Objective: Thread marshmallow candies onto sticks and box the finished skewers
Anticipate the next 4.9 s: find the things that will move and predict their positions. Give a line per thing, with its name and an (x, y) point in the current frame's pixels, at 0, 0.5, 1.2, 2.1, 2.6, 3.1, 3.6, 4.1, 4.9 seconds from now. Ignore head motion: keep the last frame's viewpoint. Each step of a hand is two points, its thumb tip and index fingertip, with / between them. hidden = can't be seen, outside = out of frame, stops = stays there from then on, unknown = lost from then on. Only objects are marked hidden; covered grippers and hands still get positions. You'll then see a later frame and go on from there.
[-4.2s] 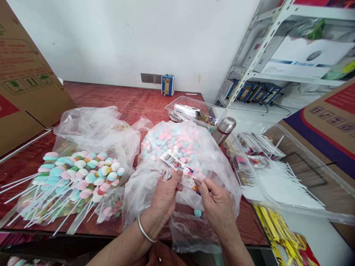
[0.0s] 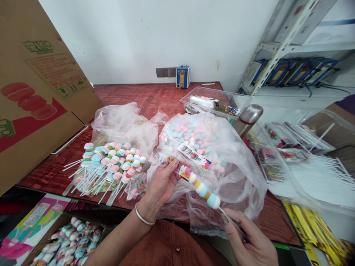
printed clear candy wrapper: (174, 166) (180, 163) (182, 162) (183, 159) (190, 159) (191, 164) (194, 165) (196, 166) (193, 162)
marshmallow skewer: (202, 190) (201, 189) (202, 189) (195, 181) (201, 179) (200, 181) (200, 178) stops
left hand: (180, 159)/(181, 162) (186, 159)/(186, 160) (190, 158)/(189, 158) (190, 155)/(190, 163) (193, 160)/(199, 162) (195, 157)/(198, 165) (195, 158)/(202, 170) (196, 158)/(205, 170) (197, 155)/(198, 159)
right hand: (225, 222)/(220, 212) (217, 213)/(210, 223) (217, 210)/(209, 219) (205, 203)/(200, 206) (211, 199)/(202, 206) (211, 200)/(204, 206) (209, 201)/(202, 201) (212, 202)/(205, 198) (213, 202)/(209, 197)

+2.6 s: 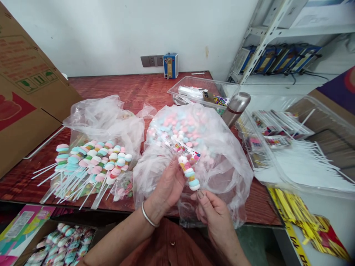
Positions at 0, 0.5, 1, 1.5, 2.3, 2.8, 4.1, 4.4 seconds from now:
printed clear candy wrapper: (176, 153) (178, 158) (182, 160) (183, 160) (180, 157) (175, 155) (186, 158) (188, 160)
marshmallow skewer: (189, 173) (188, 175) (188, 172) (188, 172) (188, 171) (186, 169) (189, 165) (190, 167)
left hand: (179, 155)/(186, 156) (181, 151)/(185, 159) (182, 152)/(190, 164) (183, 152)/(193, 163) (183, 149)/(185, 153) (176, 147)/(181, 152) (192, 149)/(194, 153) (191, 151)/(195, 156)
right hand: (199, 192)/(191, 200) (199, 194)/(192, 200) (197, 195)/(191, 195) (200, 195)/(193, 192) (201, 195)/(197, 190) (201, 194)/(190, 193) (204, 194)/(197, 187) (205, 193)/(199, 204)

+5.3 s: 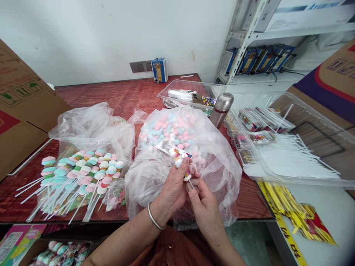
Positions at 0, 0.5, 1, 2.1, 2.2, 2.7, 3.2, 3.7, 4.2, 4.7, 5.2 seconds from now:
printed clear candy wrapper: (180, 162) (175, 162) (177, 164) (180, 166) (180, 167) (183, 168) (178, 166) (178, 164) (184, 166) (183, 154) (198, 162)
marshmallow skewer: (181, 165) (178, 169) (179, 168) (182, 169) (182, 170) (184, 169) (179, 169) (179, 167) (184, 166) (183, 154) (198, 164)
left hand: (189, 157)/(191, 162) (175, 149)/(178, 158) (177, 152)/(184, 159) (181, 152)/(185, 163) (181, 153)/(186, 163) (186, 158)/(192, 170) (183, 152)/(183, 157) (180, 151)/(181, 156) (187, 155)/(187, 163) (193, 163)/(198, 170) (206, 183)/(211, 181)
right hand: (189, 185)/(185, 186) (194, 193)/(187, 197) (192, 190)/(190, 187) (195, 195)/(191, 191) (194, 195)/(191, 191) (195, 186)/(191, 193) (192, 192)/(186, 194) (194, 188)/(183, 194) (193, 187)/(190, 182) (194, 182)/(187, 175) (206, 186)/(201, 195)

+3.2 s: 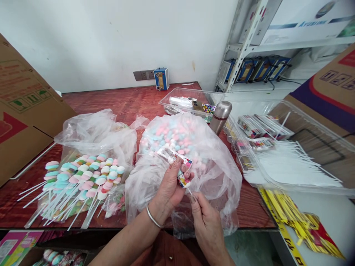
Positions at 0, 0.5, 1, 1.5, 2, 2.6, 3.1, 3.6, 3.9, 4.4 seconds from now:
printed clear candy wrapper: (179, 172) (178, 170) (184, 172) (183, 160) (198, 168) (207, 181) (196, 168) (214, 179) (212, 174) (212, 170)
marshmallow skewer: (180, 174) (179, 173) (184, 172) (183, 160) (198, 170) (207, 182) (196, 169) (214, 179) (212, 174) (212, 170)
left hand: (183, 158)/(184, 163) (180, 157)/(181, 162) (187, 161)/(188, 168) (193, 169)/(198, 176) (206, 189)/(211, 188) (222, 208)/(218, 208) (204, 184)/(200, 184) (192, 180)/(200, 185) (197, 182)/(201, 185) (197, 178)/(203, 178)
right hand: (192, 198)/(186, 201) (194, 194)/(184, 201) (193, 193)/(190, 188) (194, 188)/(188, 181) (206, 192)/(201, 202) (237, 210)/(230, 214) (239, 191)/(236, 193) (228, 193)/(225, 187) (206, 185)/(202, 190) (204, 186)/(199, 189)

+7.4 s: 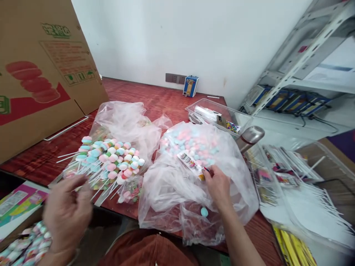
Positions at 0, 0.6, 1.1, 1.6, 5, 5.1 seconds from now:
printed clear candy wrapper: (192, 166) (215, 171) (203, 178) (190, 174) (190, 166) (192, 165)
left hand: (110, 185)/(110, 177) (210, 171)/(210, 161) (206, 170)/(204, 172) (193, 167)/(191, 169) (201, 161)/(199, 162) (202, 161)/(200, 163)
right hand: (205, 169)/(205, 171) (224, 174)/(222, 170) (219, 177)/(218, 194) (210, 193)/(205, 181) (224, 231)/(216, 215) (219, 228)/(215, 213)

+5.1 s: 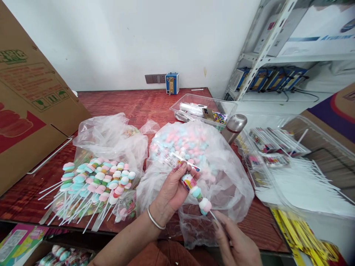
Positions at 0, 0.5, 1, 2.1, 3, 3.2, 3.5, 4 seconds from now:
printed clear candy wrapper: (179, 171) (189, 176) (191, 174) (195, 172) (195, 171) (192, 172) (204, 178) (209, 175)
marshmallow skewer: (196, 192) (197, 192) (199, 191) (197, 178) (199, 180) (198, 182) (204, 178) (210, 176)
left hand: (188, 164)/(187, 166) (192, 165)/(194, 169) (191, 163)/(198, 171) (197, 164)/(200, 172) (198, 159)/(200, 166) (195, 157)/(200, 165) (212, 171)/(213, 178) (226, 193)/(228, 190)
right hand: (216, 227)/(210, 212) (209, 214)/(202, 222) (210, 212)/(206, 221) (212, 216)/(206, 212) (216, 216)/(212, 207) (219, 219)/(214, 209) (214, 207)/(207, 207) (224, 199)/(217, 206)

